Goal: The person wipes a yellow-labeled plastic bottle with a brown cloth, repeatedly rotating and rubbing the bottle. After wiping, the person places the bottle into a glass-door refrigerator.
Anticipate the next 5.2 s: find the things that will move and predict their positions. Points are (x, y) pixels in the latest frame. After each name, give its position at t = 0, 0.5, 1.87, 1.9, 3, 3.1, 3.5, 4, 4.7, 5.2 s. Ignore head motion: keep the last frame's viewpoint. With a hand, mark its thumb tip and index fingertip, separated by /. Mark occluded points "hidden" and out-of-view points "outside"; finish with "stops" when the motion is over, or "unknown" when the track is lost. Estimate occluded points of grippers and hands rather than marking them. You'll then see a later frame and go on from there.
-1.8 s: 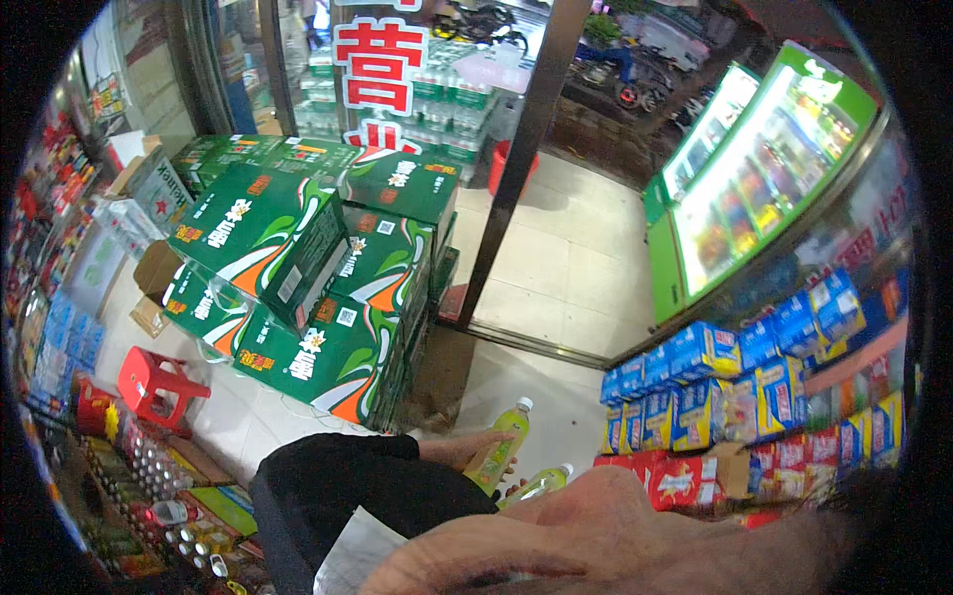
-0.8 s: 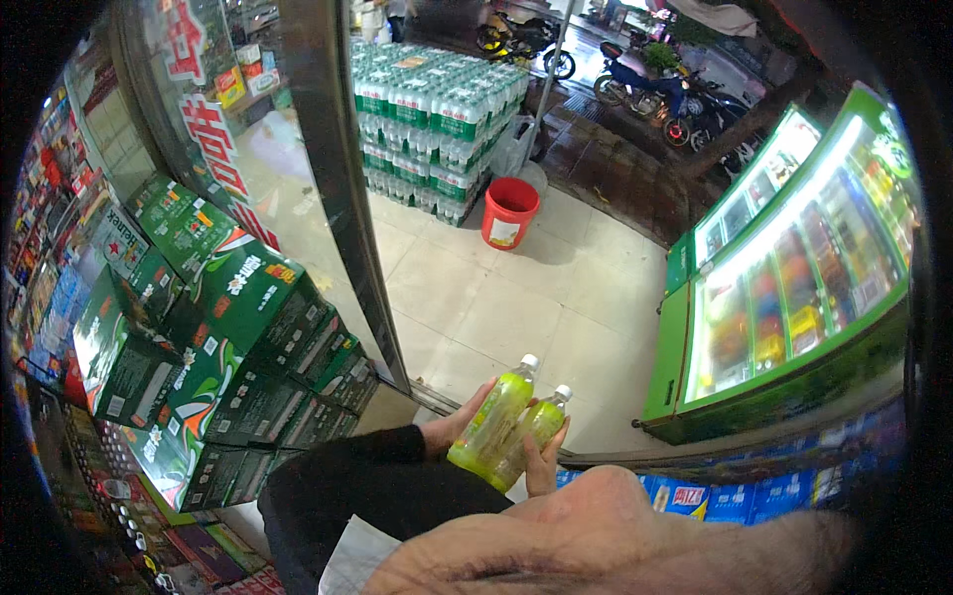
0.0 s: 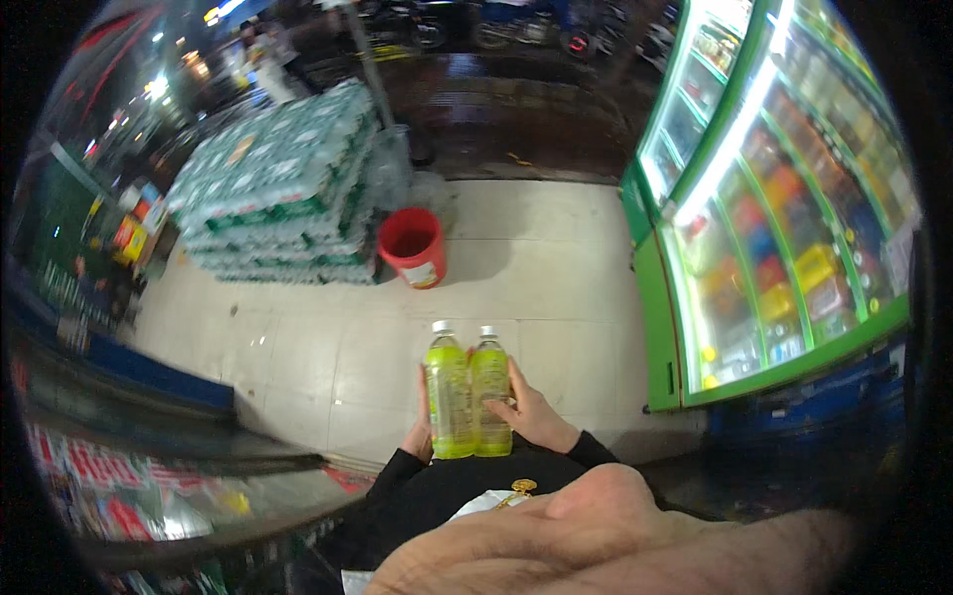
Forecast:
yellow-green drink bottle with white cap: (448, 394) hidden (621, 128) (621, 125) (598, 128) (602, 129) (615, 136) (621, 148) (644, 144) (648, 142)
yellow-green drink bottle with white cap: (490, 396) (532, 260) (633, 137) (633, 134) (608, 135) (611, 136) (620, 139) (615, 151) (634, 150) (738, 197)
green-framed glass refrigerator door: (789, 231) (789, 231) (812, 165) (816, 168) (749, 145) (751, 141) (781, 243) (805, 249) stops
right hand: (486, 408)/(508, 363) (519, 278)/(538, 252) (727, 122)/(729, 125) (728, 123)/(730, 126) (677, 120)/(683, 120) (655, 129)/(660, 129) (609, 231)/(615, 240) (524, 264)/(520, 278) (653, 167)/(646, 171) (753, 219)/(756, 223)

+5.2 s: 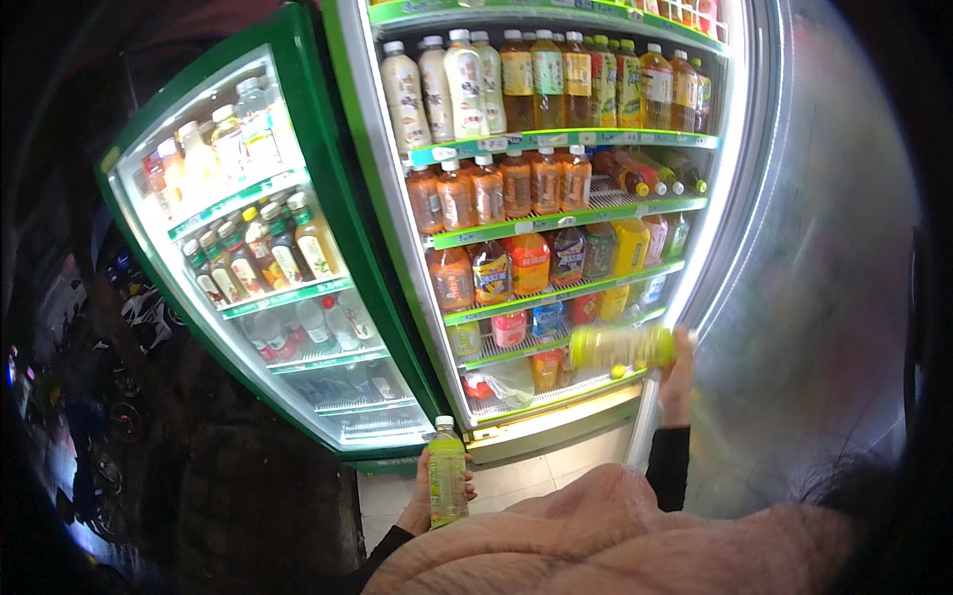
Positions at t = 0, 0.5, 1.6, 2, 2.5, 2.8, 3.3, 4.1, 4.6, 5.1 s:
yellow-green drink bottle with white cap: (447, 476) (476, 450) (519, 363) (624, 225) (598, 183) (592, 186) (602, 190) stops
yellow-green drink bottle with white cap: (628, 348) (616, 182) (606, 175) (606, 175) (606, 175) (606, 175) (606, 175) (606, 175) (606, 175) hidden
green-framed glass refrigerator door: (826, 283) (826, 283) (826, 283) (826, 283) (826, 283) (826, 283) (826, 283) (826, 283) (797, 386) (770, 330)
left hand: (420, 448)/(467, 456) (446, 441)/(490, 444) (490, 346)/(547, 361) (473, 418)/(503, 422) (461, 436)/(485, 434) (468, 437)/(487, 436) (470, 449)/(486, 448) (424, 457)/(437, 459) (512, 522)/(535, 512) (511, 523)/(527, 482)
right hand: (677, 335)/(664, 329) (623, 196)/(628, 182) (550, 382)/(550, 368) (618, 277)/(623, 266) (600, 204)/(599, 180) (592, 207)/(594, 183) (602, 206)/(608, 185) (560, 560)/(573, 562) (576, 572)/(583, 571) (515, 541)/(526, 537)

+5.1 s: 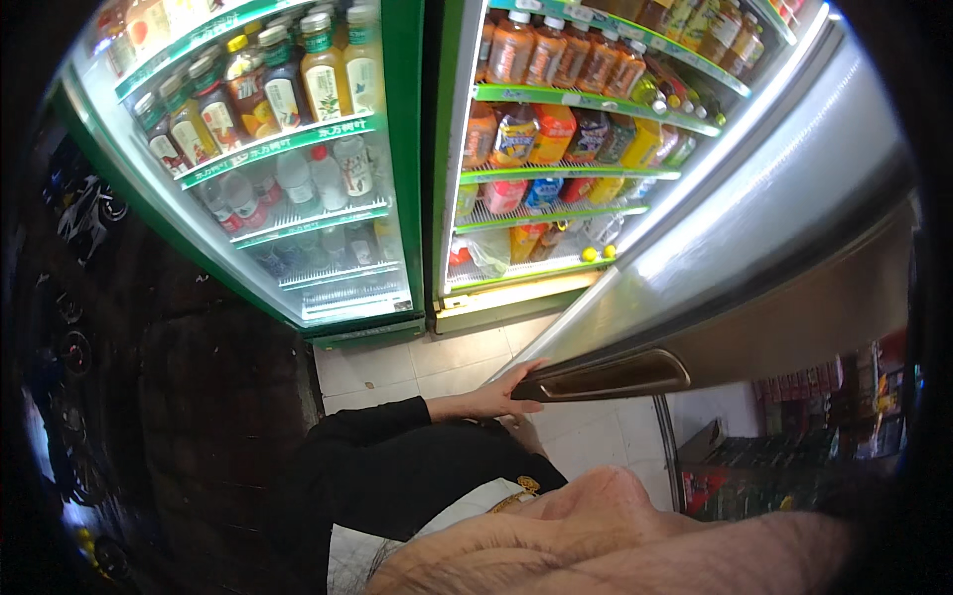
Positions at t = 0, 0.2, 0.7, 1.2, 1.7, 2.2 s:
green-framed glass refrigerator door: (759, 268) (707, 180) (648, 82) (542, 148) (538, 132) (538, 132)
left hand: (538, 406)/(546, 361) (517, 359)/(509, 317) (467, 256)/(453, 237) (469, 290)/(446, 271) (597, 377)/(577, 353) (664, 374)/(653, 358)
right hand: (502, 420)/(508, 415) (498, 425)/(508, 418) (532, 435)/(541, 432) (548, 468)/(554, 471) (604, 452)/(604, 457) (647, 457)/(639, 467)

